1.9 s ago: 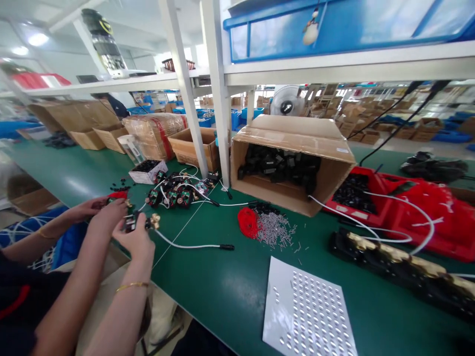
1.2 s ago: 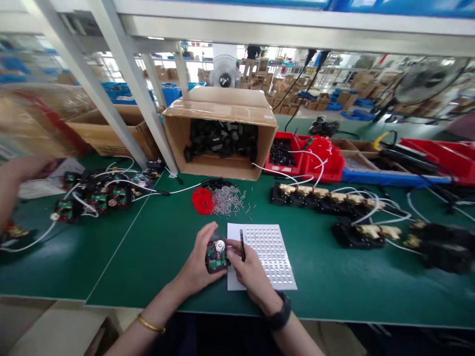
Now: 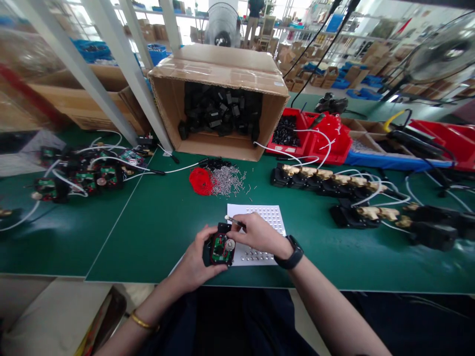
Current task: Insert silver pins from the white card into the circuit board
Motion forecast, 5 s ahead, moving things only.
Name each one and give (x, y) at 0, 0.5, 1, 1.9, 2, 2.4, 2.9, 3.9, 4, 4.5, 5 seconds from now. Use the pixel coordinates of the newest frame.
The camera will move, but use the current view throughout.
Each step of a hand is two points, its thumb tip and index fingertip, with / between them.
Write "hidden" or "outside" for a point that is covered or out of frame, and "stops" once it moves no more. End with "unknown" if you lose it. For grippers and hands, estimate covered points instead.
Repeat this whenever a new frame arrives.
black module with green circuit board and white cable: (220, 248) (221, 246) (220, 243) (219, 241) (219, 237) (230, 278) (232, 274) (220, 232) stops
black tweezers: (237, 222) (236, 225) (236, 223) (248, 219) (278, 213) (280, 259) (281, 261) (262, 236) (255, 233) stops
left hand: (223, 265)/(214, 230) (223, 263)/(216, 225) (224, 260)/(219, 228) (224, 255)/(217, 224) (222, 255)/(217, 225) (230, 299)/(249, 260) (232, 295)/(253, 254) (228, 250)/(214, 219) stops
right hand: (229, 233)/(233, 237) (236, 232)/(236, 237) (236, 231)/(234, 234) (241, 224)/(238, 226) (269, 216)/(256, 222) (268, 251)/(265, 253) (264, 251)/(264, 256) (259, 233)/(258, 236) (249, 230)/(250, 233) (243, 228)/(246, 230) (240, 227)/(243, 230)

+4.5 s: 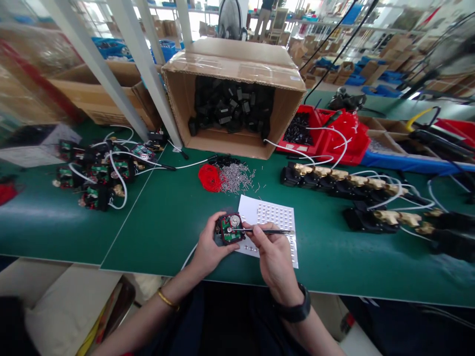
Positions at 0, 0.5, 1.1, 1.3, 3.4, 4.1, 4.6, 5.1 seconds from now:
black module with green circuit board and white cable: (230, 227) (230, 228) (229, 228) (229, 228) (228, 243) (236, 249) (233, 243) (234, 245)
black tweezers: (266, 230) (265, 231) (264, 230) (264, 230) hidden (256, 226) (246, 219) (243, 220)
left hand: (238, 245)/(224, 214) (238, 245)/(223, 214) (238, 244)/(223, 213) (237, 244)/(224, 213) (222, 237)/(227, 225) (233, 232)/(233, 236) (234, 225)/(231, 230) (231, 227)/(229, 231)

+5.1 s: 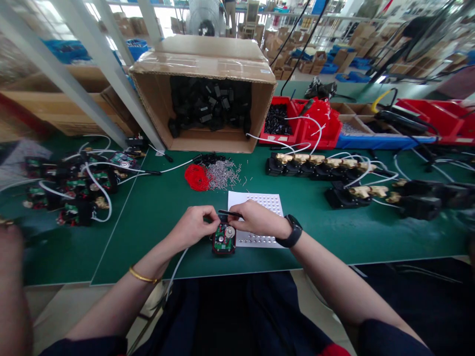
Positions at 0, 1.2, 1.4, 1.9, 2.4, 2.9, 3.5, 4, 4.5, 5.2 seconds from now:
black tweezers: (231, 214) (224, 217) (230, 217) (238, 216) (242, 217) (241, 216) (244, 215) (244, 215) (244, 214) (242, 218)
left hand: (219, 222)/(219, 226) (228, 253)/(223, 220) (227, 251)/(229, 229) (228, 249)/(232, 226) (229, 248)/(229, 222) (230, 253)/(227, 219) (230, 253)/(220, 218) (230, 254)/(222, 222) stops
right hand: (234, 223)/(234, 226) (231, 223)/(235, 226) (235, 226)/(237, 227) (243, 228)/(240, 228) (242, 227)/(234, 227) stops

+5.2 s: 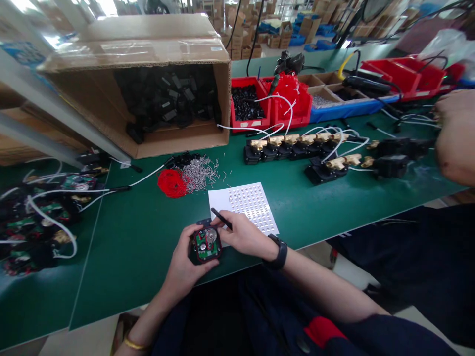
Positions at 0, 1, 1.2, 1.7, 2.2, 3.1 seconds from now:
black module with green circuit board and white cable: (206, 243) (198, 238) (195, 238) (196, 234) (201, 233) (206, 229)
black tweezers: (222, 220) (224, 218) (220, 219) (239, 214) (248, 216) (242, 234)
left hand: (216, 257)/(202, 228) (203, 258)/(192, 223) (199, 257)/(190, 223) (206, 249)/(187, 223) (215, 245)/(194, 223) (219, 240)/(198, 219)
right hand: (220, 231)/(211, 227) (213, 230)/(207, 225) (210, 232)/(204, 227) (247, 200)/(231, 213) (231, 218)/(234, 215) (226, 231)/(223, 224)

